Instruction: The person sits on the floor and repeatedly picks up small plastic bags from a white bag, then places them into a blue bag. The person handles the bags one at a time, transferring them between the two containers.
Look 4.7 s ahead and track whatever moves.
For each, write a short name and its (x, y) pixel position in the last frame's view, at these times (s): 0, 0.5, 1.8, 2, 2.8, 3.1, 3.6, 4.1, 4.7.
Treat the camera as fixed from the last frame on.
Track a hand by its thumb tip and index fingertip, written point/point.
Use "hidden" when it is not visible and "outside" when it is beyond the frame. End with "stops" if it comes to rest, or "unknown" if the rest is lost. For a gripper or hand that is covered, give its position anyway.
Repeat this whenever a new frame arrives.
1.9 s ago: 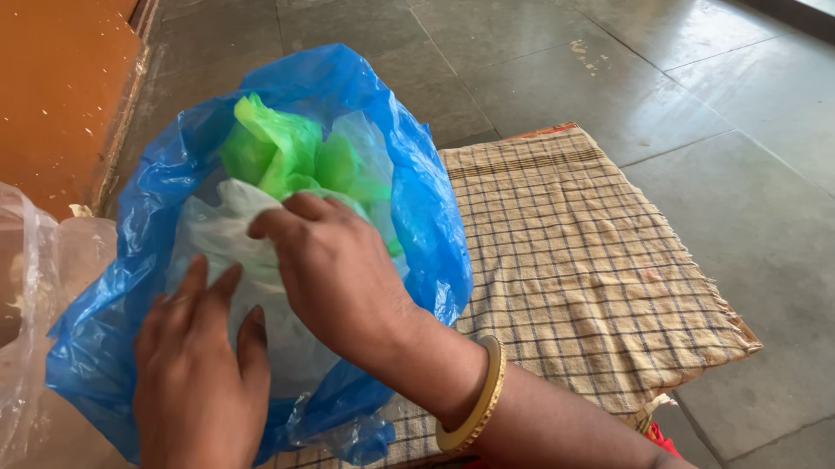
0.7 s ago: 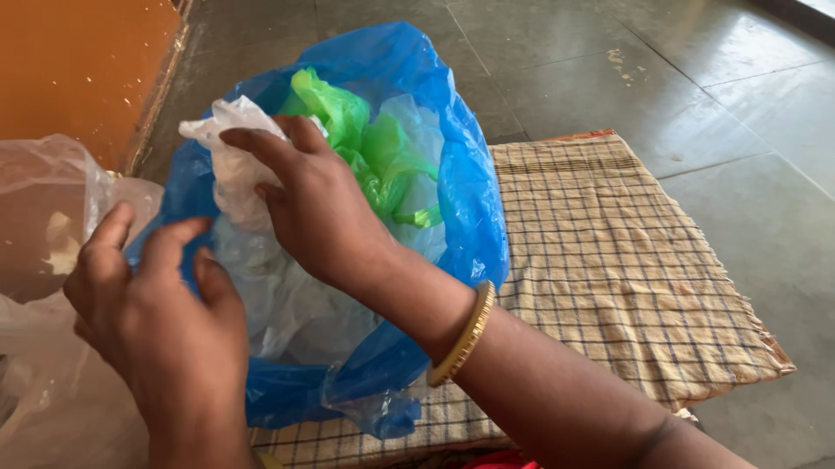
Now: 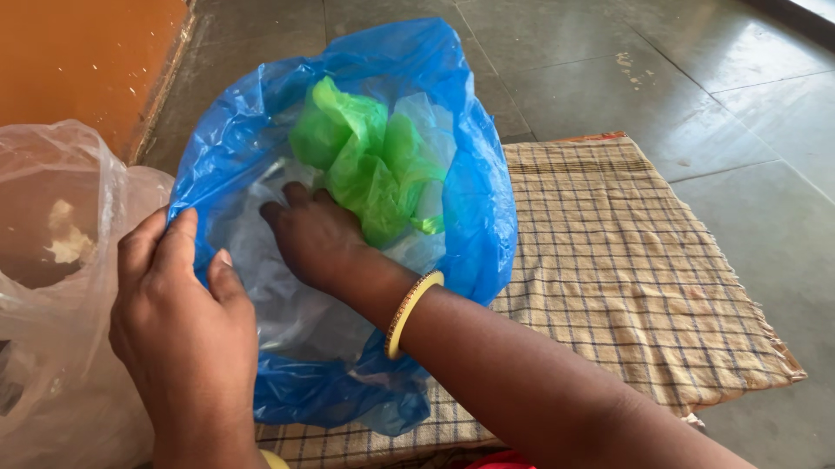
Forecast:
large blue plastic bag: (346, 224) (352, 220) (331, 231) (323, 239) (353, 250) (353, 242) (336, 226) (362, 217) (351, 201)
left hand: (222, 261)/(184, 217) (225, 256)/(180, 213) (207, 328)/(128, 288) (155, 328)/(86, 289) (253, 117)/(221, 103) (272, 129)/(251, 112) (239, 88)/(231, 72) (280, 86)/(307, 67) (436, 190)/(419, 135)
right hand: (288, 234)/(267, 215) (269, 267)/(228, 199) (303, 334)/(258, 294) (310, 337)/(269, 303) (317, 219)/(295, 161) (332, 230)/(308, 183) (352, 152)/(342, 109) (451, 97)/(448, 44) (471, 104)/(476, 111)

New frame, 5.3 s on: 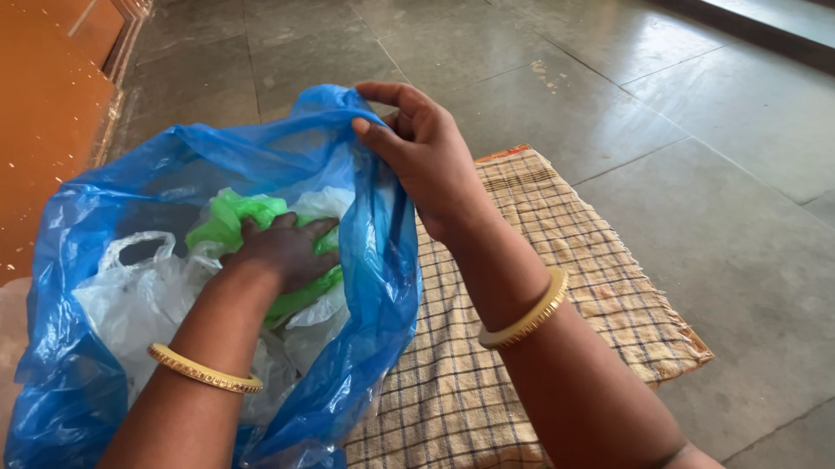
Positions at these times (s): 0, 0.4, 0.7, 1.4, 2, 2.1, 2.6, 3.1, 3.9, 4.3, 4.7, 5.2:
large blue plastic bag: (228, 287) (213, 293) (228, 294) (264, 289) (204, 303) (203, 309) (224, 310) stops
small clear plastic pouch: hidden hidden hidden hidden hidden hidden hidden hidden hidden outside outside (101, 249)
left hand: (341, 257)/(331, 218) (332, 247)/(317, 186) (344, 300)/(336, 249) (240, 354)/(247, 272) (212, 419)/(213, 362) (206, 428)/(210, 368) (239, 347)/(230, 287) (110, 357)/(91, 314) (20, 424)/(14, 391) outside outside (101, 308)/outside
right hand: (353, 124)/(359, 86) (360, 288)/(404, 215) (349, 285)/(388, 198) (270, 462)/(250, 422) (289, 435)/(276, 429) outside/(261, 432) (213, 391)/(203, 291) (153, 390)/(113, 309) outside outside outside (192, 230)/(102, 193)

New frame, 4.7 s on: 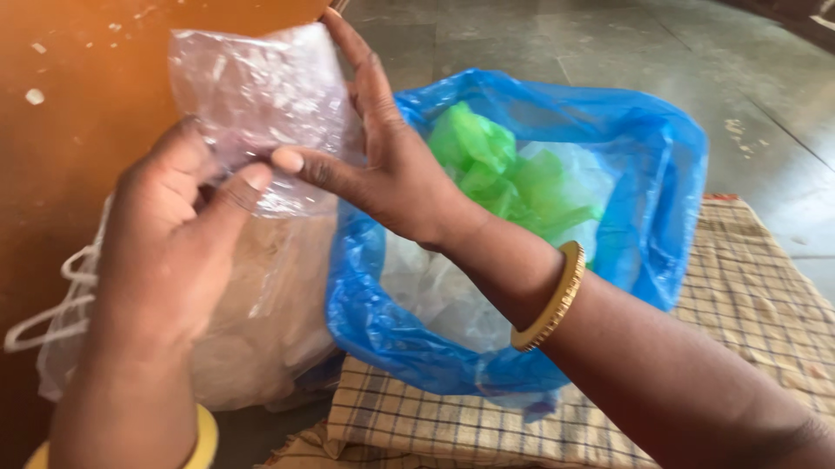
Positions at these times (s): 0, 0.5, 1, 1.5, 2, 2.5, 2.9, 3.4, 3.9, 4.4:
large blue plastic bag: (515, 234) (515, 234) (515, 234) (515, 234) (515, 234) (461, 221) (473, 218) (520, 216) (509, 230) (509, 230)
small clear plastic pouch: (261, 117) (447, 147) (477, 166) (457, 210) (432, 219) hidden hidden hidden hidden hidden
left hand: (268, 173)/(267, 139) (424, 194)/(395, 117) (478, 187)/(477, 140) (446, 221)/(439, 201) (396, 250)/(395, 228) (347, 266)/(333, 229) (359, 254)/(350, 212) (456, 244)/(466, 220) (430, 264)/(407, 230) (324, 260)/(316, 234)
right hand: (283, 173)/(335, 22) (499, 154)/(467, 105) (474, 187)/(494, 113) (475, 239)/(458, 180) (457, 232)/(434, 215) (418, 266)/(406, 261) (425, 285)/(412, 285) (411, 285)/(404, 256) (422, 280)/(419, 272) (419, 271)/(405, 246)

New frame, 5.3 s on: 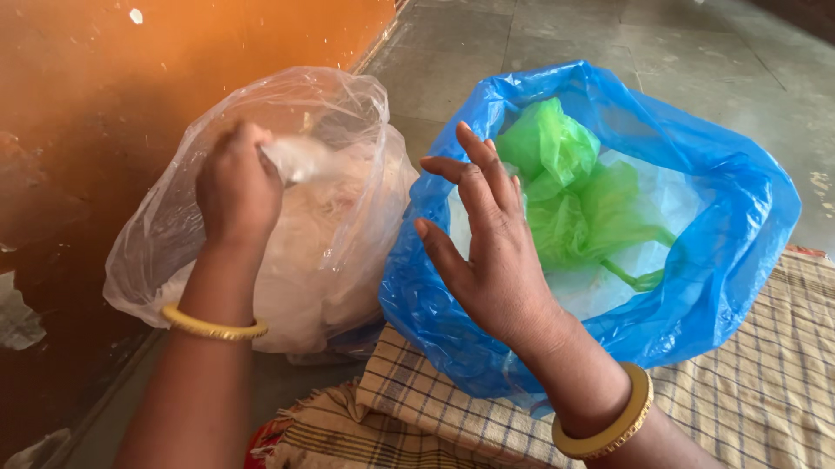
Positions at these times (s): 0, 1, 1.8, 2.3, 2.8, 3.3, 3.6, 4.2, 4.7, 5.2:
large blue plastic bag: (587, 234) (587, 234) (583, 230) (576, 223) (565, 221) (577, 227) (590, 232) (590, 229) (585, 227) (581, 229)
thin white bag with loop handles: (290, 159) (676, 145) (479, 186) (473, 198) (487, 195) (476, 199) (492, 193) stops
crumpled translucent white bag: hidden hidden hidden hidden hidden hidden hidden hidden (365, 221) (342, 211)
left hand: (258, 154)/(261, 144) (474, 221)/(488, 201) (434, 231)/(445, 178) (430, 224)/(441, 175) (443, 251)/(430, 192) (426, 243)/(428, 195) (421, 233)/(412, 204) (385, 259)/(393, 250) (383, 231)/(367, 201) (326, 203)/(320, 191)
right hand: (423, 231)/(428, 165) (637, 177)/(687, 136) (471, 257)/(448, 209) (438, 270)/(420, 227) (422, 280)/(419, 210) (432, 285)/(429, 228) (443, 241)/(449, 200) (386, 235)/(379, 205) (401, 242)/(399, 207) (403, 245)/(402, 210)

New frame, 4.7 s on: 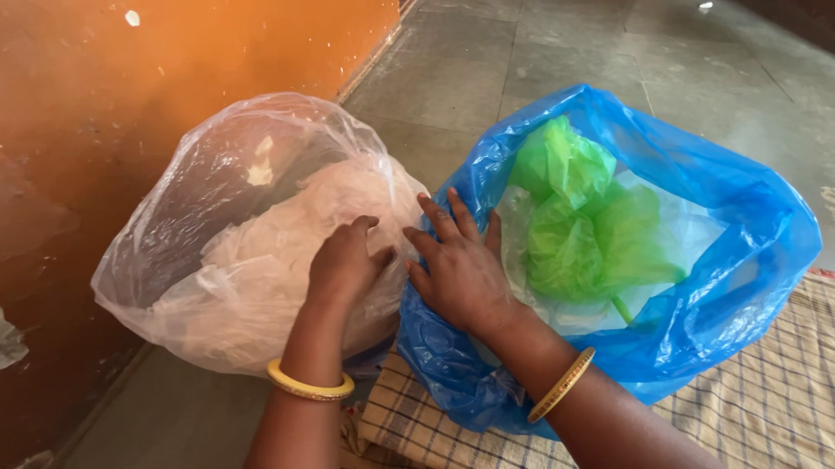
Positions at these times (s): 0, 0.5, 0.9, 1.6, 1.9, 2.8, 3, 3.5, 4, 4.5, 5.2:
large blue plastic bag: (603, 258) (597, 259) (591, 260) (656, 266) (656, 266) (656, 266) (656, 266) (589, 253) (594, 244) (594, 235) (560, 242)
crumpled translucent white bag: (372, 241) (353, 231) (351, 219) (573, 233) (727, 251) outside outside (814, 214) outside hidden hidden
left hand: (390, 252)/(374, 221) (332, 224)/(327, 210) (336, 208)/(309, 175) (488, 237)/(447, 178) (582, 251)/(551, 209) (696, 219)/(731, 180) (745, 208)/(726, 178) (672, 249)/(679, 230) (687, 206)/(687, 173) (621, 228)/(606, 181) (581, 231)/(565, 204)
right hand: (410, 267)/(408, 230) (412, 270)/(411, 233) (414, 266)/(411, 227) (520, 268)/(527, 174) (587, 260)/(601, 172) (727, 248)/(770, 201) (766, 229)/(807, 190) (695, 206)/(689, 202) (698, 196)/(726, 165) (654, 208)/(655, 181) (604, 224)/(601, 212)

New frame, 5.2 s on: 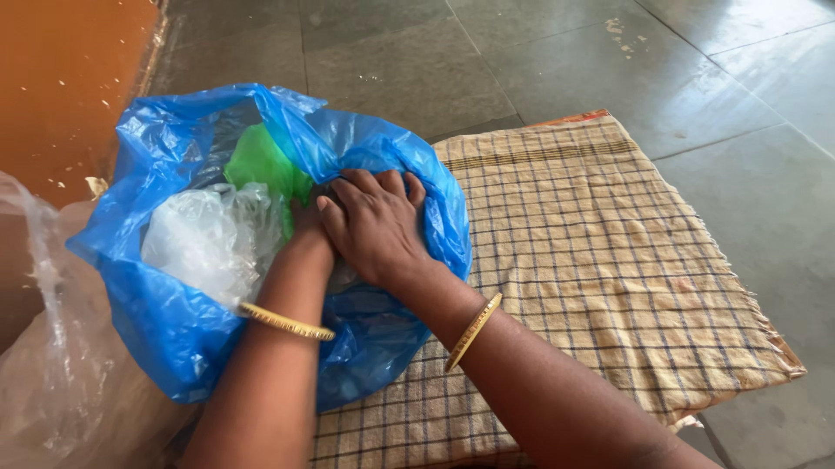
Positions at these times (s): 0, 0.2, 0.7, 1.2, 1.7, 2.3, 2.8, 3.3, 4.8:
large blue plastic bag: (274, 248) (265, 250) (244, 258) (244, 258) (244, 258) (244, 258) (244, 258) (244, 258) (232, 267)
left hand: (370, 194)/(352, 170) (339, 212)/(335, 184) (312, 189)/(320, 139) (314, 224)/(301, 198) (232, 290)/(233, 254) (242, 260)/(249, 247) (198, 272)/(201, 246) (244, 267)/(246, 253) (242, 393)/(235, 342)
right hand: (325, 202)/(330, 186) (320, 202)/(327, 185) (243, 220)/(229, 162) (243, 232)/(245, 216) (244, 237)/(253, 211) (283, 266)/(236, 205) (291, 276)/(247, 232) (262, 304)/(236, 225) (272, 319)/(243, 288)

